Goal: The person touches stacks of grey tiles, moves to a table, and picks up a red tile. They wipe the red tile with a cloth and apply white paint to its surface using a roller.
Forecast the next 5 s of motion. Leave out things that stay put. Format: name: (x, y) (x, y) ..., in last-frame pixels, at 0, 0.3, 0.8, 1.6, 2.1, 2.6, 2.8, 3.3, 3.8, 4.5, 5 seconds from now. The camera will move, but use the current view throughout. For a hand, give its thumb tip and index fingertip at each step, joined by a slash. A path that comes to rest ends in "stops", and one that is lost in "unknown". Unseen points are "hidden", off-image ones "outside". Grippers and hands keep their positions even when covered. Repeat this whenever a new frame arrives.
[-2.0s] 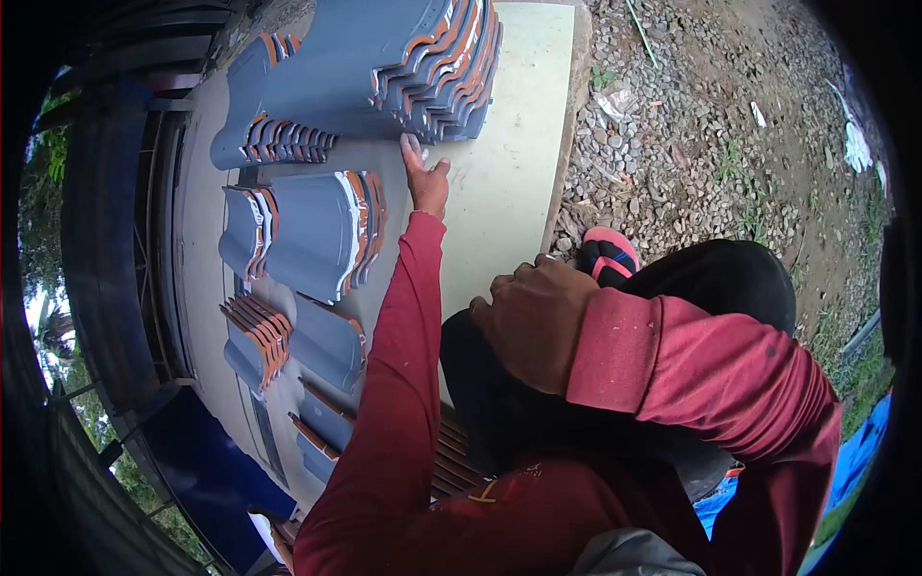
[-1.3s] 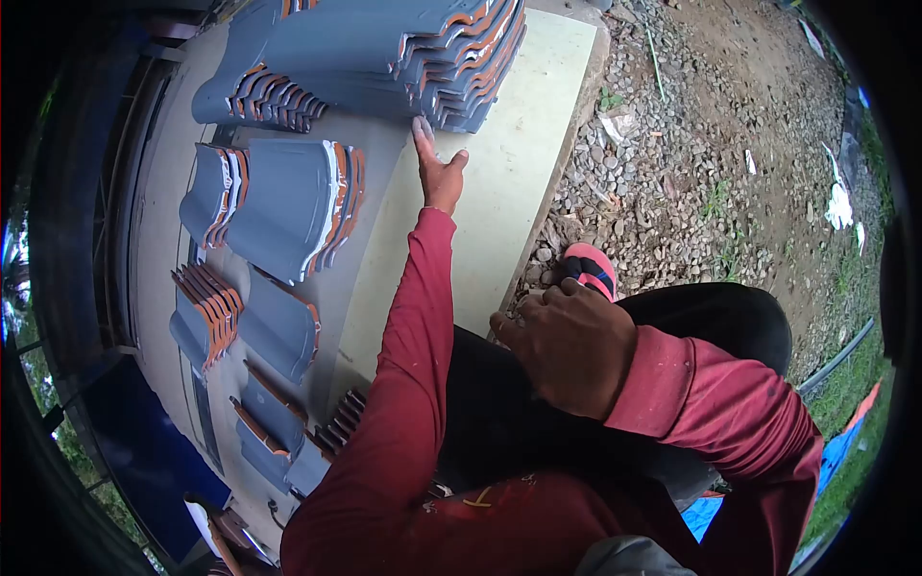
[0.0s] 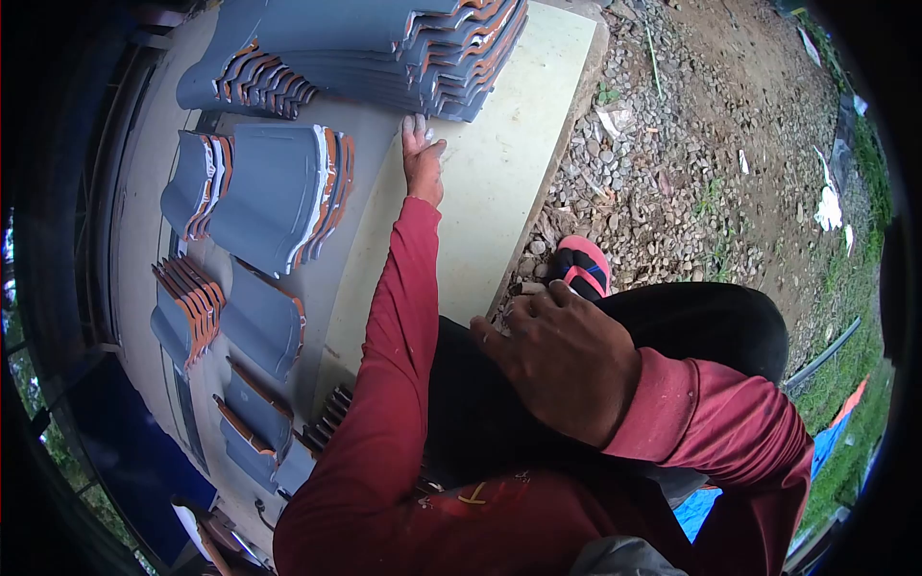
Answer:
left hand: (442, 140)/(409, 114) (426, 130)/(402, 122) (406, 213)/(400, 192) (349, 288)/(330, 275) (357, 271)/(341, 257) stops
right hand: (515, 354)/(487, 319) (508, 347)/(475, 312) (515, 348)/(474, 297) (294, 167)/(309, 152) (301, 94)/(319, 93) (311, 116)/(316, 104) (313, 112)/(316, 99) (312, 120)/(300, 104) (294, 110)/(302, 92) (290, 114)/(292, 90) (274, 114)/(276, 85)

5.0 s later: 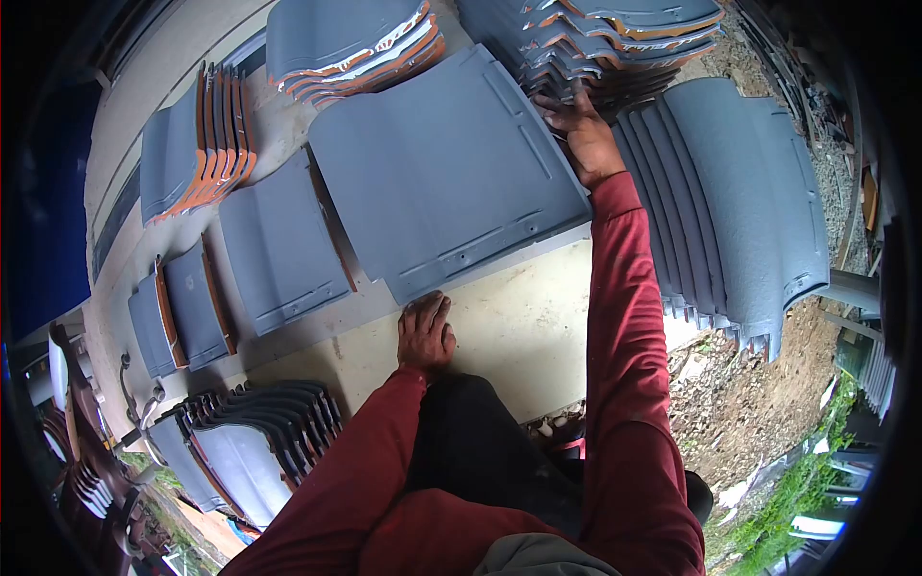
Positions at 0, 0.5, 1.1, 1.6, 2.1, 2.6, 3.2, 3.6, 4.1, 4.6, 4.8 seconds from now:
right hand: (550, 112)/(571, 76) (549, 102)/(574, 70) (552, 94)/(591, 62) (561, 81)/(608, 46) (548, 56)/(589, 18) (459, 38)/(453, 5) (441, 16)/outside (432, 22)/(436, 9) (447, 20)/(443, 14) (442, 31)/(434, 30) (440, 27)/(433, 31)

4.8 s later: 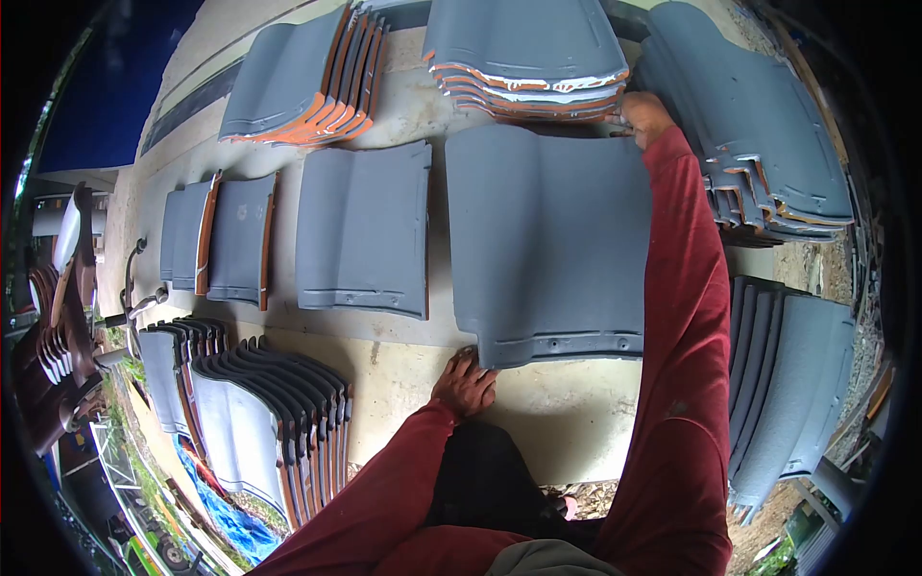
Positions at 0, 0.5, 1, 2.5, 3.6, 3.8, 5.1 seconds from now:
right hand: (617, 95)/(606, 93) (604, 96)/(613, 79) (374, 108)/(382, 94) (359, 118)/(363, 86) (361, 126)/(353, 94) (357, 122)/(353, 91) (345, 120)/(338, 76)

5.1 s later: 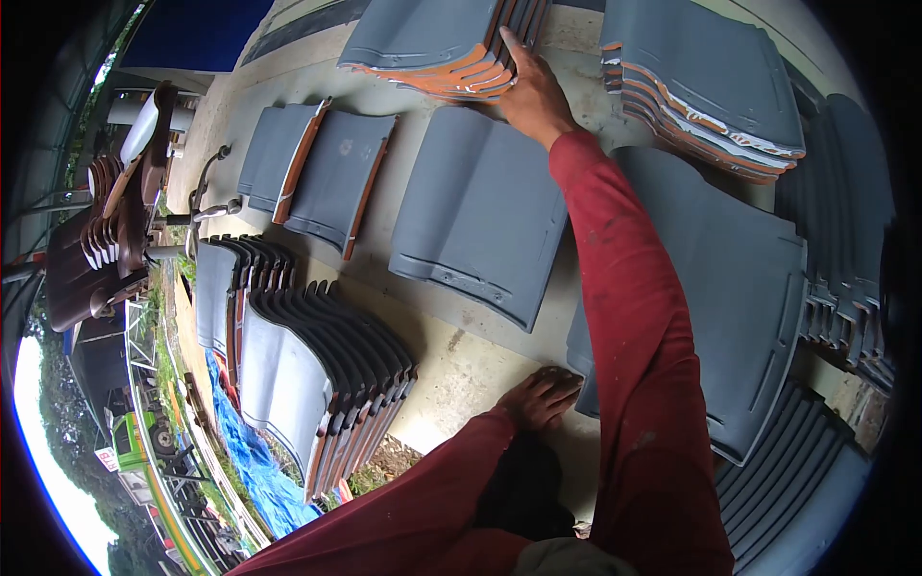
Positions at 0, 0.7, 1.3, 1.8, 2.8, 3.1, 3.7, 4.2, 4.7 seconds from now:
left hand: (561, 410)/(577, 390) (565, 408)/(576, 389) (569, 424)/(587, 394) outside unknown
right hand: (503, 85)/(504, 33) (587, 471)/(609, 428) outside outside outside outside unknown

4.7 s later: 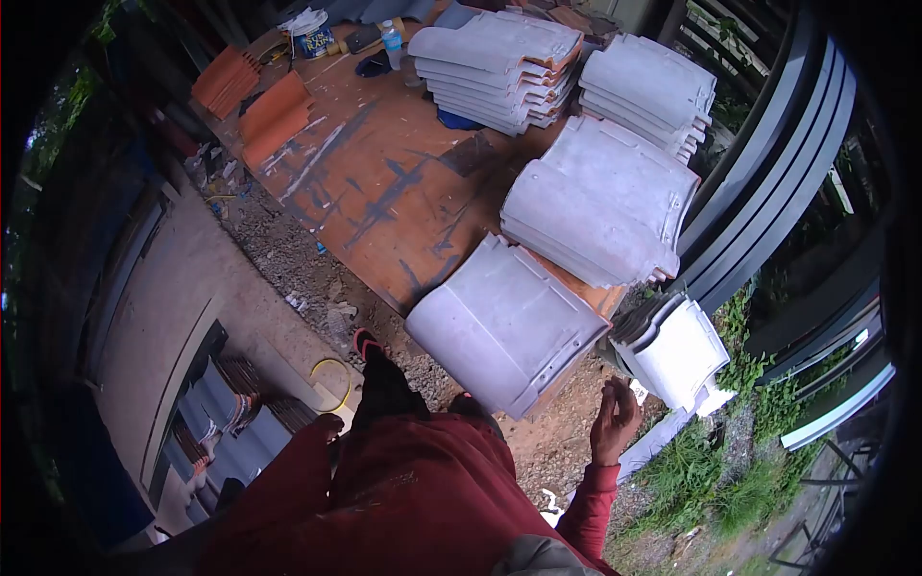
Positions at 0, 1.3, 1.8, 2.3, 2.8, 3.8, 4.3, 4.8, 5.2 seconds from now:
left hand: (347, 425)/(344, 426) (244, 322)/(248, 325) (200, 211)/(202, 212) (191, 120)/(190, 115) (208, 101)/(206, 89) (217, 107)/(213, 89) (216, 112)/(216, 93) stops
right hand: (611, 386)/(612, 379) (272, 170)/(270, 166) (254, 133)/(261, 119) (257, 129)/(265, 116) (343, 183)/(354, 187) stops

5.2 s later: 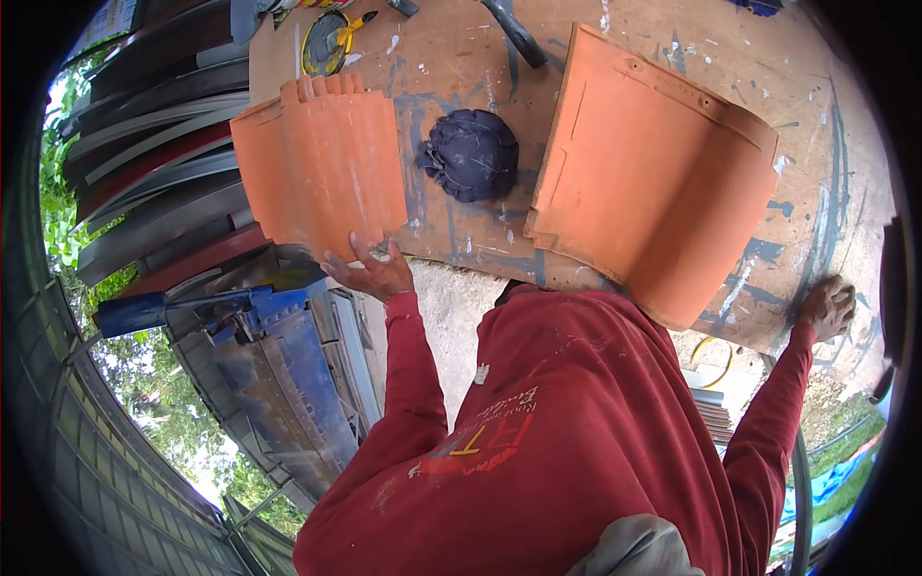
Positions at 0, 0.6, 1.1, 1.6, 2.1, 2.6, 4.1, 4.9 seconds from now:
left hand: (392, 239)/(352, 230) (420, 215)/(361, 235) (422, 177)/(360, 170) (199, 168)/(145, 182) (217, 166)/(164, 180) (238, 107)/(161, 111) unknown

